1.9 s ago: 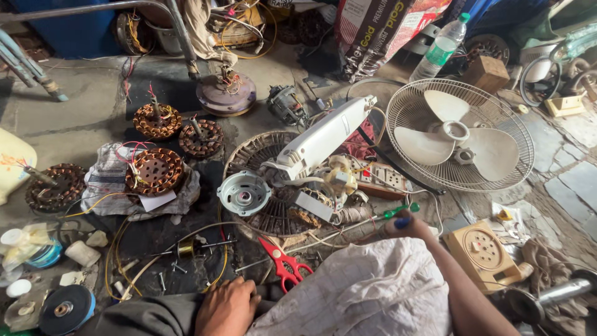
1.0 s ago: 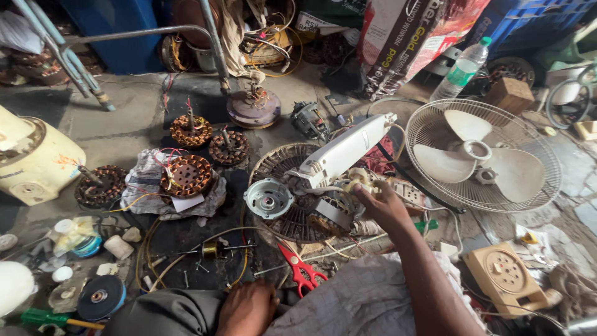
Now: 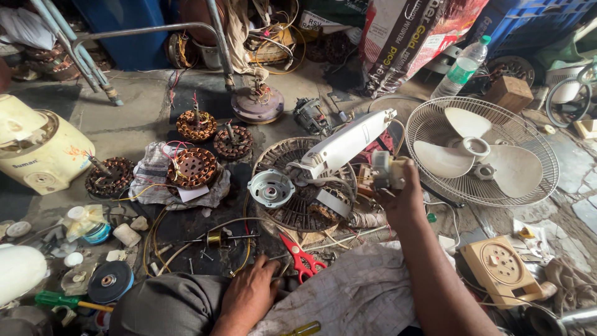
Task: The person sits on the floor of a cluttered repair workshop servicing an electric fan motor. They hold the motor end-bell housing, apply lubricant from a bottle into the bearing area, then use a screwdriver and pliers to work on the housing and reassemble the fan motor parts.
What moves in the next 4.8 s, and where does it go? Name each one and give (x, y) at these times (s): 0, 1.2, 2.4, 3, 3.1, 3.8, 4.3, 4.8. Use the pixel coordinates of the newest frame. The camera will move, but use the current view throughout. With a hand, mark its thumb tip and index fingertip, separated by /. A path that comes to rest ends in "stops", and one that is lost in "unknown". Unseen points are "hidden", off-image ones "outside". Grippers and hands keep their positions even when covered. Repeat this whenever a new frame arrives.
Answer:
grey motor end-bell housing with cream gearbox: (385, 174) (391, 174) (281, 283) (246, 248) (249, 246) (241, 231) (243, 211) (251, 207)
yellow-handled screwdriver: (300, 330) (300, 330) (300, 330) (300, 330) (300, 330) (284, 274) (299, 212) (301, 207)
left hand: (278, 283)/(276, 263) (281, 283)/(275, 276) (249, 255)/(288, 251) (204, 242)/(240, 228) (204, 240)/(240, 225) (192, 227)/(227, 212) (191, 209)/(227, 195) (205, 206)/(236, 195)
right hand: (411, 159)/(392, 163) (426, 167)/(379, 162) (300, 245)/(291, 253) (334, 221)/(343, 210) (336, 221)/(342, 211) (303, 297)/(289, 268) (321, 207)/(313, 198) (318, 211)/(308, 200)

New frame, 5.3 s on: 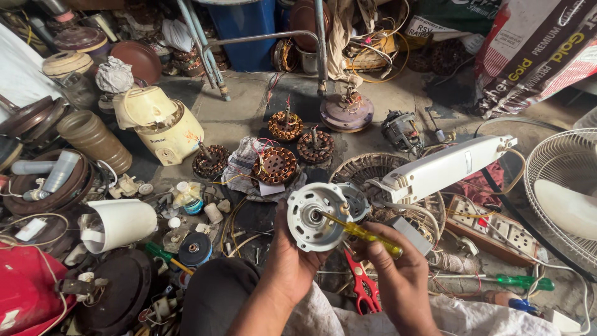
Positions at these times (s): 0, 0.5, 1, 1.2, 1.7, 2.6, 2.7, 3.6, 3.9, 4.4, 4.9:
grey motor end-bell housing with cream gearbox: (317, 217) (330, 231) (322, 229) (327, 242) (314, 234) (323, 244) (322, 241) (291, 226) (284, 221) (292, 231) (298, 235)
yellow-handled screwdriver: (364, 233) (388, 228) (367, 236) (374, 238) (387, 235) (370, 239) (366, 238) (311, 261) (318, 261) (313, 263) (311, 266)
left hand: (279, 206)/(316, 201) (290, 211)/(319, 209) (286, 210)/(319, 209) (299, 213)/(308, 214) (296, 210)/(301, 212) (307, 222)/(309, 216) (300, 219)/(310, 216) (282, 224)/(262, 205) (264, 222)/(254, 210) (254, 219)/(268, 211) (291, 241)/(267, 217)
right hand: (376, 246)/(369, 227) (421, 225)/(398, 222) (379, 242)/(371, 229) (390, 240)/(377, 230) (410, 231)/(396, 230) (387, 228)/(372, 232) (387, 228)/(368, 233) (326, 264)/(317, 268) (329, 267)/(318, 264) (317, 273)/(318, 264) (323, 273)/(317, 265)

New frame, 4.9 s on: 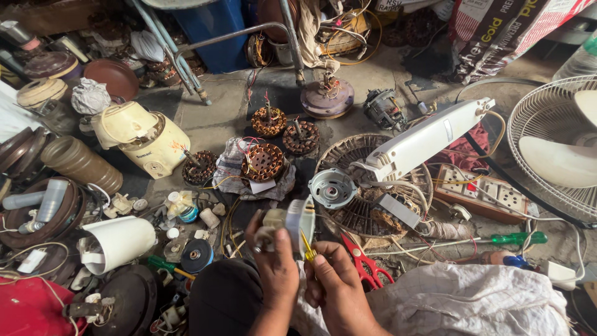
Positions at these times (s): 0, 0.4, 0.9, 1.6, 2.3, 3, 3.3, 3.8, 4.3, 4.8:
grey motor end-bell housing with cream gearbox: (291, 226) (275, 224) (272, 226) (279, 226) (288, 235) (289, 258) (283, 243) (286, 239) (288, 246) (294, 234)
yellow-handled screwdriver: (309, 254) (327, 247) (317, 254) (309, 254) (311, 258) (322, 258) (357, 236) (320, 239) (320, 251) (306, 249)
left hand: (284, 233)/(259, 213) (249, 231)/(245, 221) (241, 228)/(241, 215) (263, 231)/(244, 216) (264, 242)/(261, 225) (260, 232)/(278, 234) (256, 221)/(265, 220) (274, 224)/(263, 208) (279, 218)/(277, 217) (262, 214)/(278, 213)
right hand: (320, 259)/(314, 252) (334, 254)/(328, 241) (315, 264)/(313, 251) (310, 262)/(304, 245) (311, 266)/(306, 249) (320, 269)/(306, 252) (355, 242)/(349, 235) (333, 254)/(328, 239) (323, 256)/(315, 246) (310, 255)/(307, 253)

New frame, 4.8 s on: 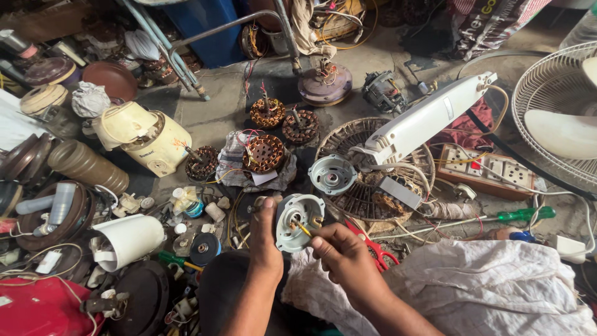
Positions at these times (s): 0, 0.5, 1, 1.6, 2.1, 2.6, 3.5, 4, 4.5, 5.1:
grey motor end-bell housing with cream gearbox: (298, 222) (281, 225) (287, 215) (269, 210) (277, 210) (287, 223) (284, 225) (287, 231) (275, 215) (280, 219)
yellow-handled screwdriver: (310, 235) (331, 229) (341, 225) (364, 201) (331, 235) (329, 243) (331, 236) (333, 238) (346, 215) (323, 241)
left hand: (265, 204)/(281, 202) (242, 212)/(269, 194) (300, 228)/(258, 192) (224, 199)/(244, 184) (240, 203)/(253, 192) (257, 211)/(258, 195) (241, 213)/(266, 203) (256, 215)/(268, 199) (242, 213)/(274, 201) (242, 219)/(275, 207)
right hand: (314, 242)/(312, 240) (330, 238)/(335, 224) (335, 232)/(338, 219) (366, 206)/(374, 197) (329, 245)/(332, 230) (325, 250)/(330, 238) (336, 239)/(332, 232) (338, 233)/(338, 239) (352, 218)/(348, 214) (318, 247)/(323, 234)

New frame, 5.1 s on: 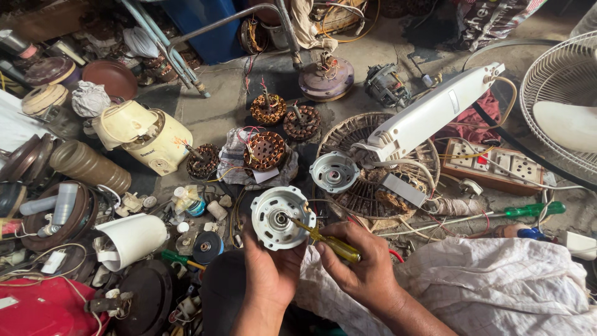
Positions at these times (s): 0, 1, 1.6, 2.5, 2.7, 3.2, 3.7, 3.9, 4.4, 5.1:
grey motor end-bell housing with cream gearbox: (282, 217) (257, 225) (257, 237) (284, 238) (289, 243) (284, 232) (287, 223) (284, 222) (282, 232) (283, 229)
yellow-handled screwdriver: (326, 240) (363, 223) (355, 234) (324, 269) (341, 270) (333, 236) (332, 240) (329, 242) (324, 245) (350, 297)
large white cloth rag: (471, 286) (471, 286) (471, 286) (471, 286) (471, 286) (471, 286) (471, 286) (471, 286) (471, 286) (455, 290)
left hand: (243, 218)/(277, 205) (238, 219)/(264, 211) (229, 224)/(263, 211) (258, 232)/(254, 208) (275, 239)/(267, 213) (241, 225)/(271, 211) (243, 221)/(271, 208) (240, 221)/(270, 207) (239, 222)/(262, 209) (238, 228)/(261, 213)
right hand: (320, 246)/(325, 233) (376, 210)/(372, 217) (369, 227)/(363, 224) (321, 276)/(315, 260) (326, 261)/(324, 258) (347, 227)/(336, 232) (332, 240)/(332, 239) (324, 243)/(328, 236) (319, 250)/(321, 242) (343, 299)/(344, 278)

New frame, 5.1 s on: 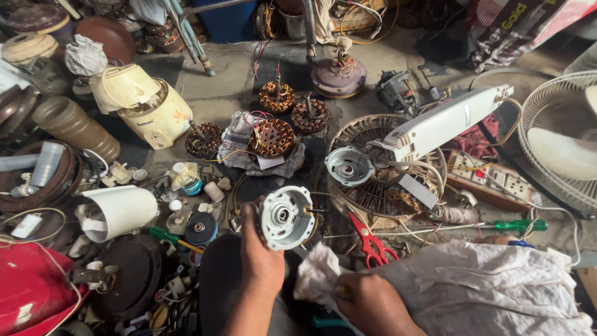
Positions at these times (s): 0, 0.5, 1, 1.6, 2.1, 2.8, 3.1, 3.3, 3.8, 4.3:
grey motor end-bell housing with cream gearbox: (286, 217) (325, 245) (299, 225) (288, 216) (238, 218) (364, 246) (358, 245) (347, 236) (341, 232) (329, 235)
yellow-handled screwdriver: (343, 291) (342, 263) (402, 259) (354, 325) (398, 282) (391, 293) (382, 296) (371, 286) (368, 277) (377, 283)
large white cloth rag: (457, 289) (459, 288) (461, 287) (469, 304) (479, 300) stops
motor rotor with steel shaft: hidden (287, 208) (287, 208) (287, 208) (287, 208) (300, 215) (303, 217) (301, 193) (295, 209) (315, 215)
left hand: (242, 211)/(264, 199) (305, 233)/(307, 228) (288, 223)/(279, 205) (247, 212)/(283, 200) (221, 216)/(248, 202) (306, 202)/(295, 193) (309, 198)/(300, 195) (309, 186)/(301, 185) (295, 205)/(302, 197) (322, 216)/(321, 213)
right hand: (336, 292)/(338, 272) (341, 266)/(334, 245) (379, 276)/(363, 265) (347, 332)/(338, 309) (374, 278)/(370, 265) (377, 256)/(373, 253) (370, 254)/(370, 254) (360, 243)/(358, 249) (350, 235)/(352, 241) (379, 251)/(380, 248)

